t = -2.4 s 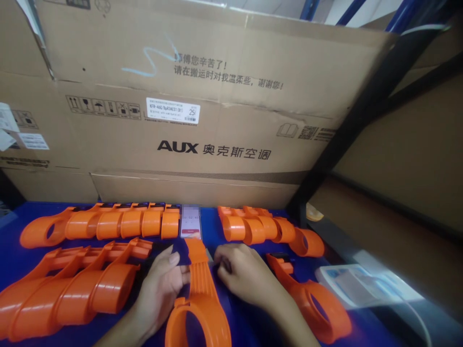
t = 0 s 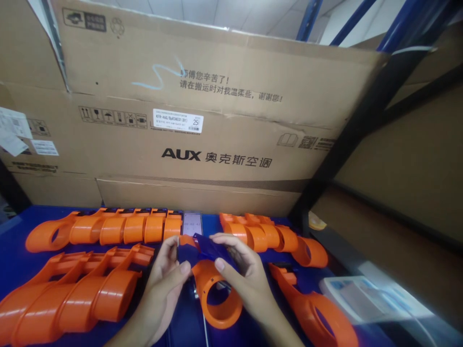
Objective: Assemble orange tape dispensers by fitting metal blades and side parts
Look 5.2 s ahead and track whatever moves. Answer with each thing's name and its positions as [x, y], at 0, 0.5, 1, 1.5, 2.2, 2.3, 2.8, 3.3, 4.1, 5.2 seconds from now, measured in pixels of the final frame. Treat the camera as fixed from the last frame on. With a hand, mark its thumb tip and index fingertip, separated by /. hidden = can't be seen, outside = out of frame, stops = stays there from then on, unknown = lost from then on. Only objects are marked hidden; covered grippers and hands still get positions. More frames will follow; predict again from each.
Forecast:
orange tape dispenser body: [211, 281] [211, 279] [179, 250] [187, 246] [186, 246] [186, 246] [203, 300] [185, 261] [218, 229] [217, 228]
blue plastic cover plate: [213, 248] [212, 250] [202, 261] [201, 267] [201, 267] [202, 266] [200, 265] [176, 245] hidden hidden
left hand: [189, 257]/[182, 235] [190, 261]/[178, 234] [172, 258]/[172, 233] [187, 258]/[170, 233] [185, 257]/[170, 234] [182, 257]/[170, 232] [186, 264]/[182, 241] unknown
right hand: [217, 255]/[216, 239] [216, 256]/[214, 240] [201, 278]/[206, 239] [201, 280]/[203, 248] [201, 280]/[202, 246] [202, 280]/[206, 242] [218, 256]/[206, 275] [214, 279]/[200, 255] [223, 240]/[222, 216] [242, 243]/[240, 218]

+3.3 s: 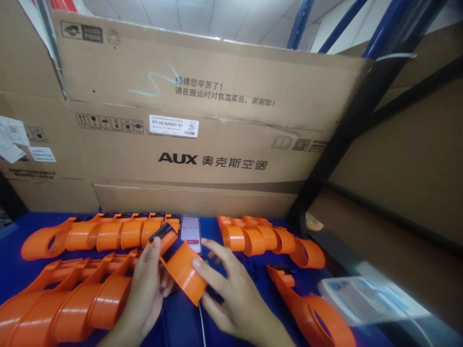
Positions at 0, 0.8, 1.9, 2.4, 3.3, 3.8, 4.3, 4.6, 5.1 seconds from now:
orange tape dispenser body: [181, 265] [214, 232] stops
orange tape dispenser body: [232, 235] [232, 235] [231, 231] [212, 242] [172, 297] [175, 292] [180, 298] stops
serrated metal blade: hidden hidden hidden hidden [205, 278] [200, 279] [215, 247] stops
right hand: [211, 283]/[196, 259] [221, 244]/[219, 219] [240, 246]/[237, 221] [220, 260]/[227, 230] [206, 280]/[204, 278] [208, 275]/[207, 281] [218, 244]/[218, 253] stops

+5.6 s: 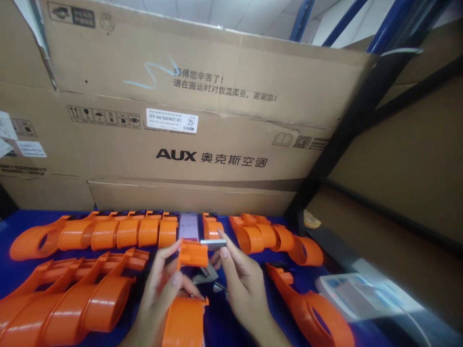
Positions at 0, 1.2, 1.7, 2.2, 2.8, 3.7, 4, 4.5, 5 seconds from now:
serrated metal blade: [213, 244] hidden hidden hidden [190, 238] stops
dark metal clamp strip: hidden hidden [185, 280] [191, 274] [214, 240] [192, 250] stops
right hand: [221, 248]/[215, 231] [210, 267]/[195, 258] [195, 288]/[182, 280] [198, 277]/[190, 267] [225, 249]/[222, 236] [227, 247]/[215, 239] [241, 241]/[240, 254] [236, 248]/[236, 259] [220, 261]/[208, 261]

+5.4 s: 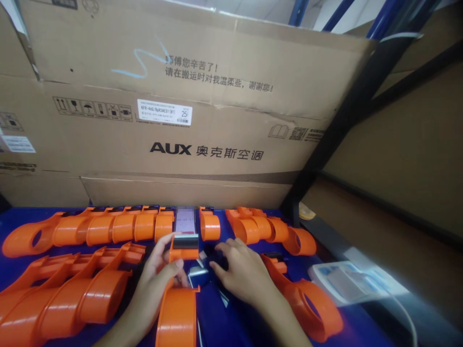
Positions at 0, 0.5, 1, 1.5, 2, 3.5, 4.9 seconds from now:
orange tape dispenser body: [177, 299] [175, 299] [179, 303] [179, 303] [180, 303] [178, 310] [174, 306]
dark metal clamp strip: [186, 243] [182, 245] [186, 249] [185, 249] [184, 249] [185, 255] hidden
small blue side cap: [219, 258] [213, 265] [208, 255] [203, 255] [201, 258] [193, 268] [163, 260]
left hand: [184, 254]/[178, 233] [185, 252]/[179, 238] [188, 255]/[184, 243] [188, 255]/[184, 243] [187, 253]/[184, 242] [195, 268]/[199, 242] [162, 255]/[176, 242]
right hand: [215, 260]/[216, 251] [216, 267]/[214, 262] [207, 253]/[212, 256] [205, 257]/[211, 269] [203, 260]/[208, 271] [198, 254]/[204, 255] [201, 247]/[198, 251]

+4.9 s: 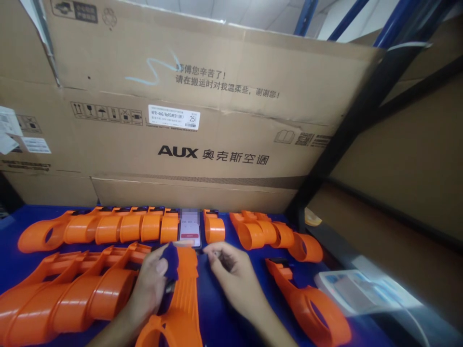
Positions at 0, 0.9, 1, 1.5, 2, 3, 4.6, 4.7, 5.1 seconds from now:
orange tape dispenser body: [181, 307] [198, 288] [205, 290] [210, 274] [208, 273] [186, 252] [209, 283] [208, 283] [197, 268]
small blue side cap: [170, 260] [182, 246] [183, 250] [187, 255] [187, 261] hidden [196, 224] [196, 226] hidden
blue plastic cover plate: hidden [211, 247] [211, 249] [215, 248] [212, 249] [204, 269] [193, 253] [193, 254] [188, 242]
left hand: [170, 256]/[183, 243] [181, 243]/[185, 234] [182, 248]/[183, 234] [189, 256]/[180, 231] [188, 264]/[181, 230] [191, 264]/[186, 240] [179, 250]/[181, 231] [178, 249]/[184, 234] [172, 235]/[185, 231]
right hand: [207, 250]/[203, 254] [219, 246]/[214, 232] [217, 248]/[210, 233] [214, 260]/[210, 235] [211, 263]/[208, 236] [195, 289]/[201, 242] [215, 255]/[204, 268] unknown

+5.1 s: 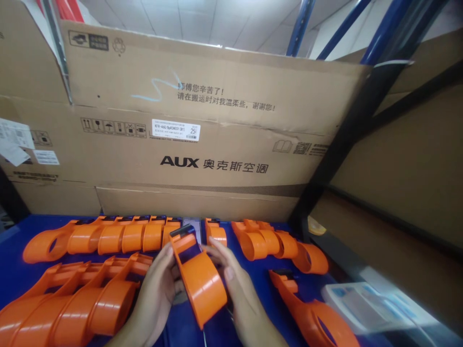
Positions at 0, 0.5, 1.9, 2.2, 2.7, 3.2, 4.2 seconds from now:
orange tape dispenser body: [198, 280] [202, 269] [235, 234] [234, 234] [231, 235] [233, 239] [233, 239]
orange tape dispenser body: [251, 244] [251, 244] [251, 244] [251, 244] [251, 244] [257, 239] [256, 223]
blue plastic cover plate: [190, 253] [181, 265] hidden hidden hidden hidden hidden
left hand: [174, 245]/[186, 240] [176, 246]/[178, 235] [186, 255]/[190, 259] [186, 255]/[190, 261] stops
right hand: [226, 273]/[215, 240] [217, 281]/[215, 249] [242, 247]/[242, 221] [245, 247]/[240, 219] [241, 250]/[236, 220] [258, 258]/[250, 226] [252, 242]/[263, 214]

